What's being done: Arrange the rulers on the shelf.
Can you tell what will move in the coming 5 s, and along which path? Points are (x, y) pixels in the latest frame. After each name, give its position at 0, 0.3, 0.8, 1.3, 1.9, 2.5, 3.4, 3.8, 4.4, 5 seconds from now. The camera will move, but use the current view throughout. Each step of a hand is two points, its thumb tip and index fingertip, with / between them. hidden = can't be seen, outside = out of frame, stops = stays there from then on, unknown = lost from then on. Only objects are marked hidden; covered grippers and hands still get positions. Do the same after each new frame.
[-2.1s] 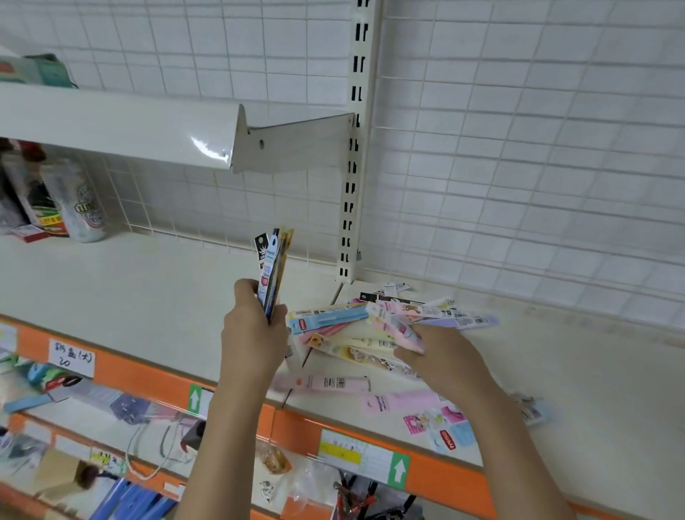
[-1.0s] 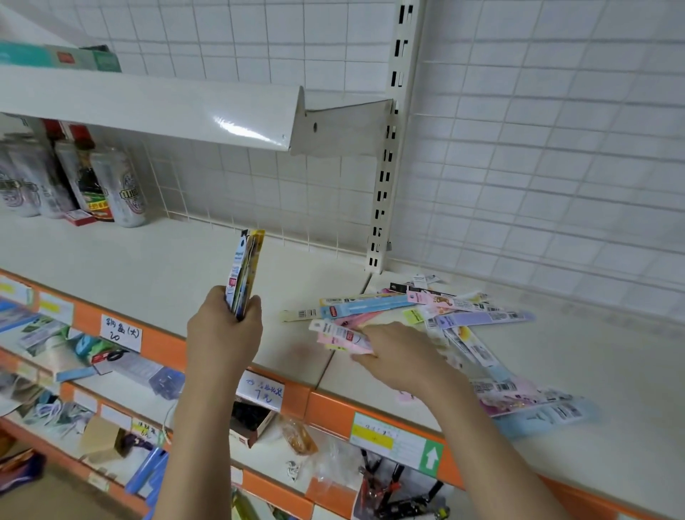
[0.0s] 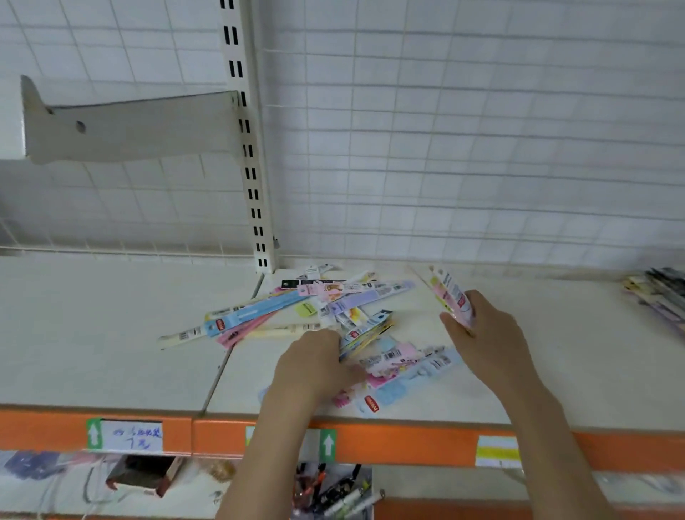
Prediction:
bunch of yellow, white and black packaged rulers: (362, 336) (366, 337) (300, 306) (287, 298) (274, 287) (269, 269) (258, 272) (225, 269) (253, 264) (310, 257)
bunch of pink packaged rulers: (452, 297) (437, 319) (405, 356) (398, 355) (396, 333) (419, 254) (373, 248) (333, 274) (359, 264) (464, 251)
left hand: (367, 362)/(338, 363) (342, 354)/(338, 352) (285, 326)/(278, 334) (288, 339)/(283, 332) (275, 305)/(277, 301) (274, 293)/(265, 276) (269, 290)/(261, 295) (237, 291)/(230, 303) (258, 284)/(250, 293) (311, 277)/(304, 290)
right hand: (447, 313)/(454, 310) (437, 337)/(443, 333) (408, 390)/(407, 367) (411, 381)/(412, 374) (415, 339)/(422, 344) (404, 268)/(416, 273) (378, 270)/(380, 266) (358, 288)/(345, 263) (371, 278)/(389, 272) (437, 271)/(448, 266)

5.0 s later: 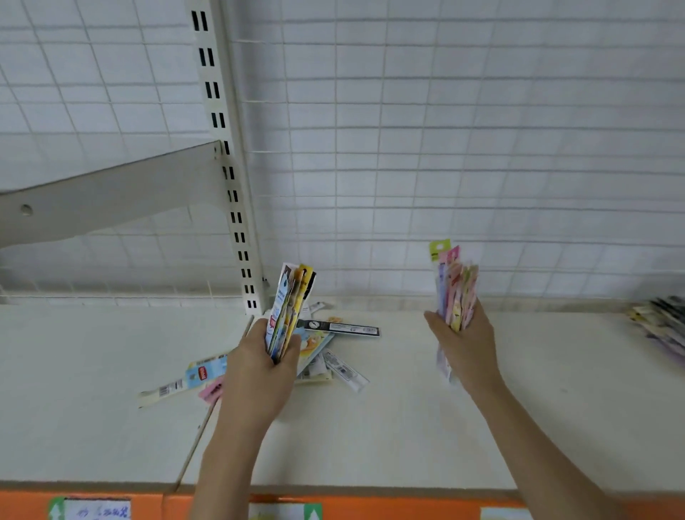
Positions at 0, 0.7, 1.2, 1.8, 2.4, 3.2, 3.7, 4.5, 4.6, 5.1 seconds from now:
bunch of yellow, white and black packaged rulers: (289, 312) (465, 310) outside outside outside outside hidden hidden hidden hidden
bunch of pink packaged rulers: (455, 295) (634, 297) outside outside outside outside hidden hidden hidden hidden
black packaged ruler, bunched with white and yellow ones: (340, 327) (340, 327) (340, 327) (340, 327) (340, 327) (340, 327) (340, 327) (323, 326) (320, 324) (351, 325)
left hand: (294, 328)/(285, 344) (456, 316)/(454, 337) (672, 350)/(684, 387) outside outside (641, 363)/(621, 358) (416, 371)/(401, 367) (212, 369)/(211, 370) (202, 369)/(199, 372) (242, 360)/(241, 361)
right hand: (430, 313)/(440, 308) (592, 328)/(615, 346) outside outside outside outside (540, 370)/(523, 359) (357, 329)/(352, 329) (346, 326)/(341, 321) (387, 330)/(375, 320)

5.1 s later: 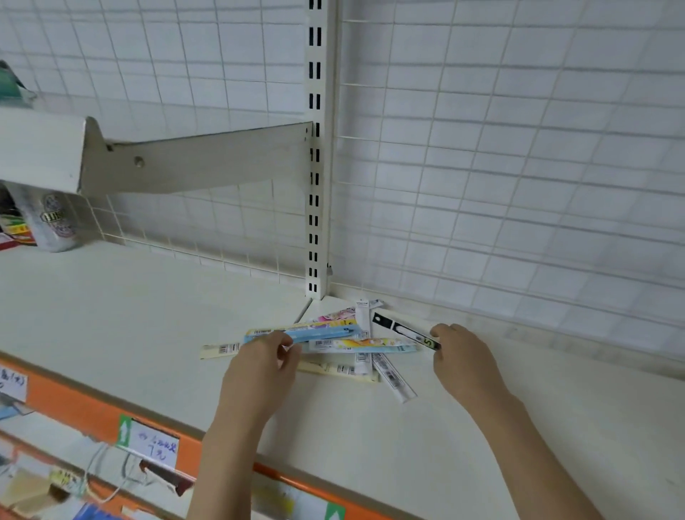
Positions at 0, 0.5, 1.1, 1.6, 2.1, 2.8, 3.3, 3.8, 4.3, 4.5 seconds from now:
black packaged ruler, bunched with white and yellow ones: (407, 331) (361, 309) (379, 326) (480, 344) (469, 356) (367, 307) (403, 316) (435, 332) (413, 325) (420, 327)
bunch of light blue packaged rulers: (312, 336) (312, 336) (312, 336) (368, 347) (364, 336) (235, 326) (308, 305) (336, 319) (320, 315) (316, 321)
left hand: (294, 340)/(293, 341) (243, 359)/(240, 357) (269, 361)/(266, 357) (338, 351)/(337, 349) (333, 354)/(339, 344) (203, 353)/(205, 354) (278, 322)/(275, 327) (301, 337)/(304, 334) (294, 338)/(306, 342) (311, 334)/(320, 338)
right hand: (447, 347)/(434, 333) (382, 319)/(382, 319) (402, 338)/(400, 348) (487, 370)/(493, 331) (466, 370)/(480, 375) (359, 319)/(379, 334) (414, 341)/(409, 337) (433, 341)/(447, 358) (426, 348)/(422, 358) (429, 351)/(425, 360)

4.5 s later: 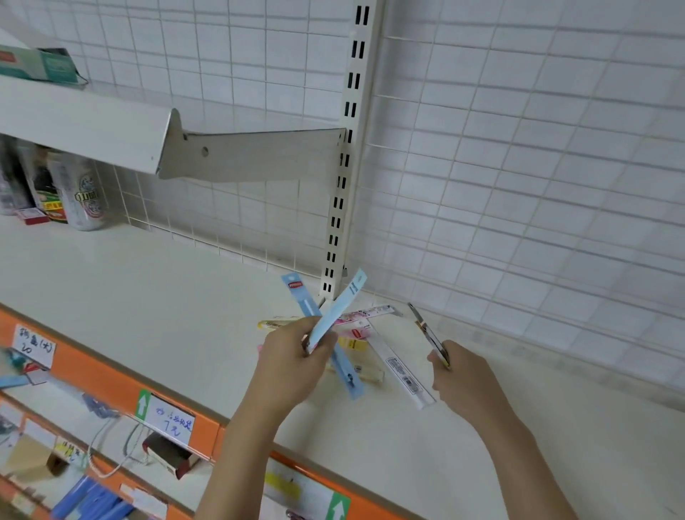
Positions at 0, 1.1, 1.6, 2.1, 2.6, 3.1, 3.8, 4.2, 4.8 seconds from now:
black packaged ruler, bunched with white and yellow ones: (430, 336) (416, 378) (399, 354) (409, 315) (399, 341) (439, 334) (484, 354) (499, 367) (459, 361)
bunch of light blue packaged rulers: (330, 319) (367, 341) (321, 329) (268, 293) (285, 303) (343, 327) (375, 295) (362, 311) (327, 295)
left hand: (328, 330)/(336, 335) (381, 318)/(393, 293) (322, 318)/(340, 320) (256, 313)/(266, 312) (287, 330)/(279, 325) (321, 338)/(311, 338) (360, 302)/(352, 292) (346, 319)/(335, 316) (313, 328)/(309, 322)
right hand: (439, 359)/(434, 367) (392, 402)/(399, 395) (391, 365)/(408, 394) (424, 343)/(412, 341) (401, 356)/(418, 363) (438, 350)/(441, 355) (483, 370)/(493, 387) (499, 387)/(506, 402) (459, 381)/(466, 393)

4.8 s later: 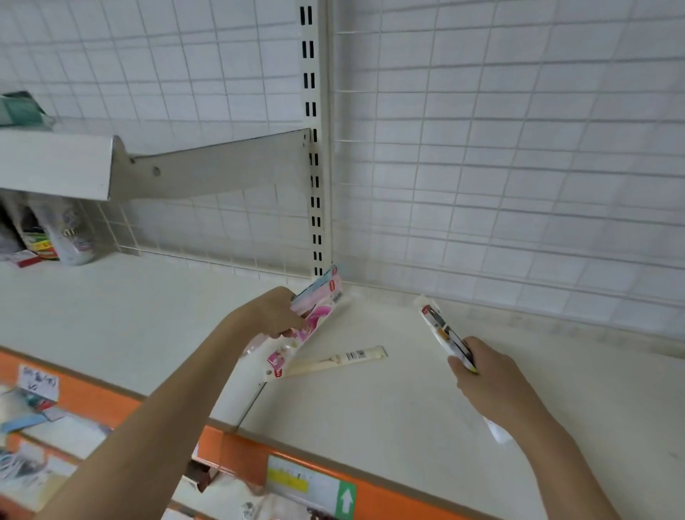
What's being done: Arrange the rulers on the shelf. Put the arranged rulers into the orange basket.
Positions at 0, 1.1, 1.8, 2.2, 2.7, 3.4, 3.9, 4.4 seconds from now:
black packaged ruler, bunched with white and yellow ones: (451, 339) (349, 355) outside outside outside outside outside outside
bunch of light blue packaged rulers: (316, 294) (241, 307) (481, 286) (611, 348) (667, 380) outside outside outside
left hand: (307, 327)/(302, 322) (261, 319)/(257, 346) (482, 304)/(489, 300) (637, 374)/(649, 371) outside outside outside outside
right hand: (453, 358)/(461, 369) (342, 361)/(339, 351) (665, 347)/(658, 374) outside outside outside outside outside

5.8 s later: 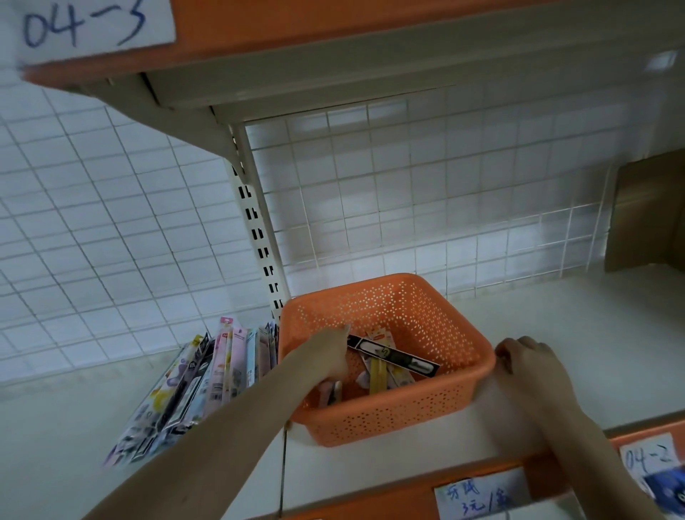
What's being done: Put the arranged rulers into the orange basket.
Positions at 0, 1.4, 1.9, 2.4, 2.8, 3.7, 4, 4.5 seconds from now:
bunch of yellow, white and black packaged rulers: (166, 395) (166, 395) (166, 395) (166, 395) (166, 395) (166, 395) (179, 381) (168, 383)
bunch of pink packaged rulers: (233, 365) (233, 365) (235, 356) (244, 350) (248, 329) (234, 338) (240, 328) (226, 334)
bunch of light blue packaged rulers: (332, 386) (328, 348) stops
left hand: (335, 364)/(337, 356) (41, 440)/(47, 436) (58, 423)/(66, 416) (59, 426)/(67, 420) (96, 401)/(103, 395) (123, 374)/(123, 370) (201, 374)/(173, 383) (184, 383)/(155, 397)
right hand: (504, 362)/(502, 356) (211, 360)/(228, 354) (222, 368)/(246, 368) (235, 363)/(257, 352) (250, 344)/(262, 325) (234, 353)/(245, 340) (239, 343)/(250, 325) (211, 349)/(234, 327)

